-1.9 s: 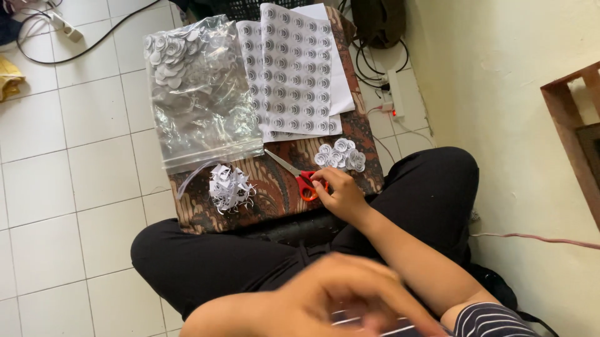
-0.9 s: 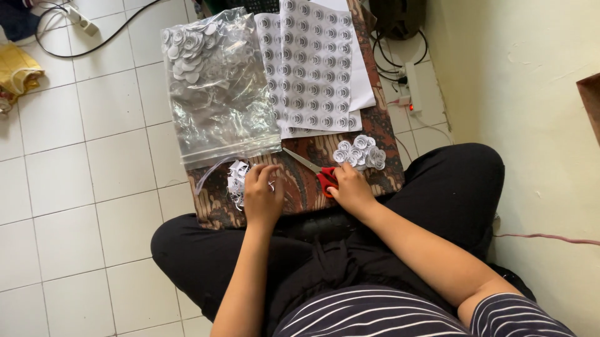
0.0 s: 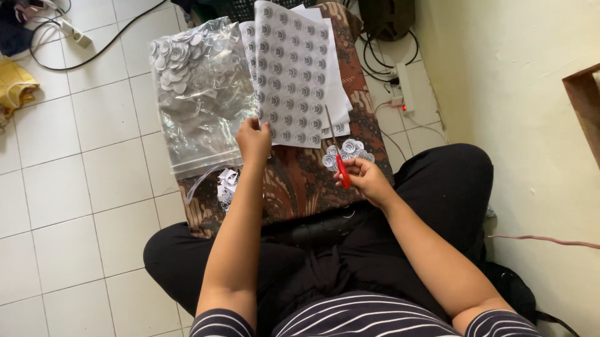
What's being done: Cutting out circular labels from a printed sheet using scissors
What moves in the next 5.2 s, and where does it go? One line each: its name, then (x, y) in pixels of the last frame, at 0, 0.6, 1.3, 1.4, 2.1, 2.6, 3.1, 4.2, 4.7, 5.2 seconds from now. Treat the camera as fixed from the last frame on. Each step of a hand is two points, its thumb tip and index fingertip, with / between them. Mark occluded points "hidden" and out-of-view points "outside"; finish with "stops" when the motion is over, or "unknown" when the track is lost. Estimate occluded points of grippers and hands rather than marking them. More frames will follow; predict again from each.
red-handled scissors: (340, 161) (335, 160) (336, 161) (335, 162) (328, 184) stops
printed sheet of circular labels: (292, 77) (263, 100) (264, 98) (263, 96) (266, 96) (269, 99) (272, 109) (265, 113) (268, 116) (271, 118)
left hand: (269, 125)/(262, 124) (281, 169)/(258, 136) (279, 166)/(268, 147) (278, 161)/(268, 147) (287, 160)/(285, 149) (292, 158)/(293, 163) (312, 175)/(311, 175) (304, 163)/(302, 171) stops
right hand: (338, 177)/(339, 165) (332, 178)/(333, 167) (333, 171)/(335, 172) (333, 174)/(335, 174) (326, 185)/(326, 202) (320, 186)/(324, 199) (320, 182)/(322, 195) (318, 192)/(324, 200) stops

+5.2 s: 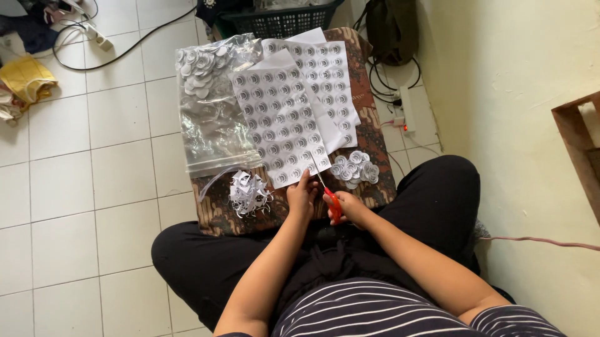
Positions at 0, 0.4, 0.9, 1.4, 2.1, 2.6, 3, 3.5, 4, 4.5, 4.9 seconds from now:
right hand: (323, 194)/(327, 204) (325, 193)/(331, 206) (324, 201)/(330, 213) (324, 205)/(329, 212) (321, 204)/(327, 212) (321, 206)/(328, 211) (322, 209)/(329, 211) (321, 211)/(330, 212) (322, 209)/(330, 211) (322, 201)/(329, 207) (322, 202)/(328, 207)

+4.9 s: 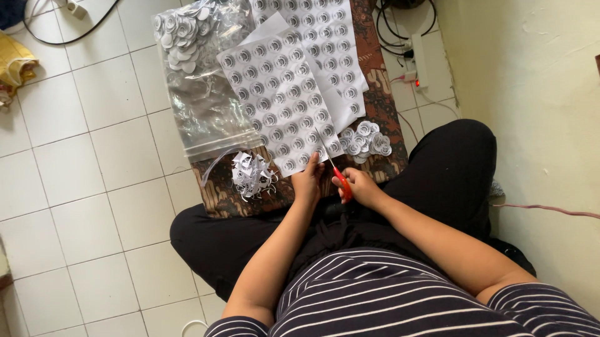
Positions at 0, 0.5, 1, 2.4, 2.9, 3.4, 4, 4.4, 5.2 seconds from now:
red-handled scissors: (337, 171) (336, 171) (336, 171) (337, 161) (337, 162) (336, 160) (336, 160) (337, 154) (335, 150)
right hand: (331, 180)/(338, 184) (330, 181)/(337, 185) (330, 183)/(338, 184) (332, 168)/(338, 175) (331, 169)/(338, 176) (330, 170)/(337, 174) (329, 171)/(338, 174) (331, 159)/(339, 166) (327, 155)/(336, 162)

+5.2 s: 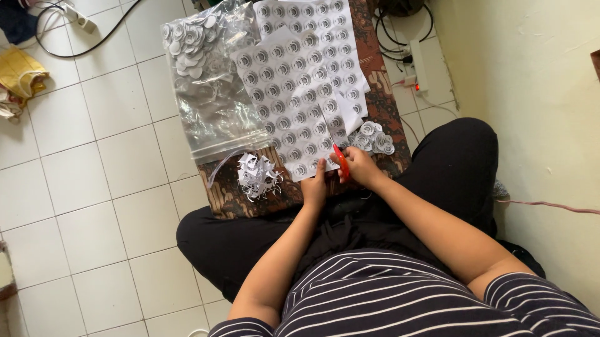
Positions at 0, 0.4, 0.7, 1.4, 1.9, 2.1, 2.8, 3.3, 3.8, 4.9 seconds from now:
red-handled scissors: (337, 150) (335, 148) (335, 147) (334, 148) (335, 149) (335, 148) (330, 140) stops
right hand: (330, 154)/(338, 161) (328, 155)/(337, 161) (328, 155)/(337, 161) (327, 158)/(337, 160) (327, 157)/(336, 160) (327, 154)/(335, 159) (321, 147)/(331, 154) (322, 144)/(332, 149) (324, 146)/(333, 151) (323, 149)/(334, 152)

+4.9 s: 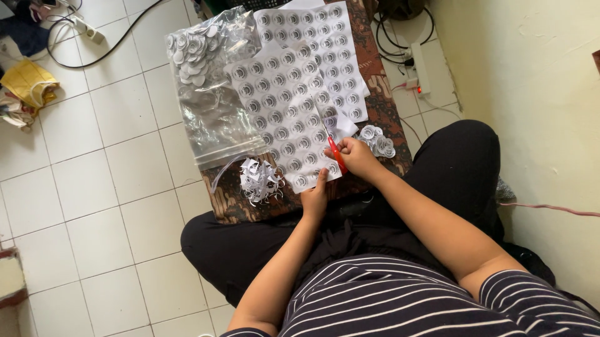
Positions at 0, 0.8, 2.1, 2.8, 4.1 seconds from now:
red-handled scissors: (332, 141) (334, 135) (330, 133) (333, 131) (330, 121)
printed sheet of circular labels: (286, 117) (292, 118) (291, 124) (295, 123) (297, 124)
right hand: (325, 154)/(336, 156) (325, 139)/(336, 148) (321, 136)/(332, 145) (325, 129)/(334, 142) (319, 126)/(332, 139)

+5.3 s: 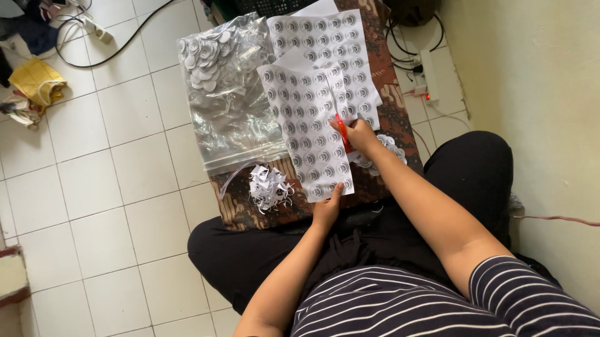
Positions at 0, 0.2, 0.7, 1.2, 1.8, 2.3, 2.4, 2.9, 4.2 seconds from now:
red-handled scissors: (339, 122) (339, 117) (338, 118) (340, 117) (340, 118) (341, 112) (341, 111) (341, 110) (356, 154)
left hand: (342, 181)/(334, 181) (343, 184)/(334, 185) (347, 184)/(332, 183) (344, 184)/(333, 185) (348, 181)/(334, 182) (354, 183)/(331, 181) (354, 183)/(330, 181) (351, 184)/(333, 185) (333, 182)/(347, 195)
right hand: (330, 127)/(337, 135) (329, 122)/(339, 131) (328, 123)/(340, 130) (329, 124)/(342, 130) (327, 124)/(339, 131) (336, 111)/(345, 122) (332, 111)/(343, 122) (331, 114)/(346, 123) (362, 144)/(358, 164)

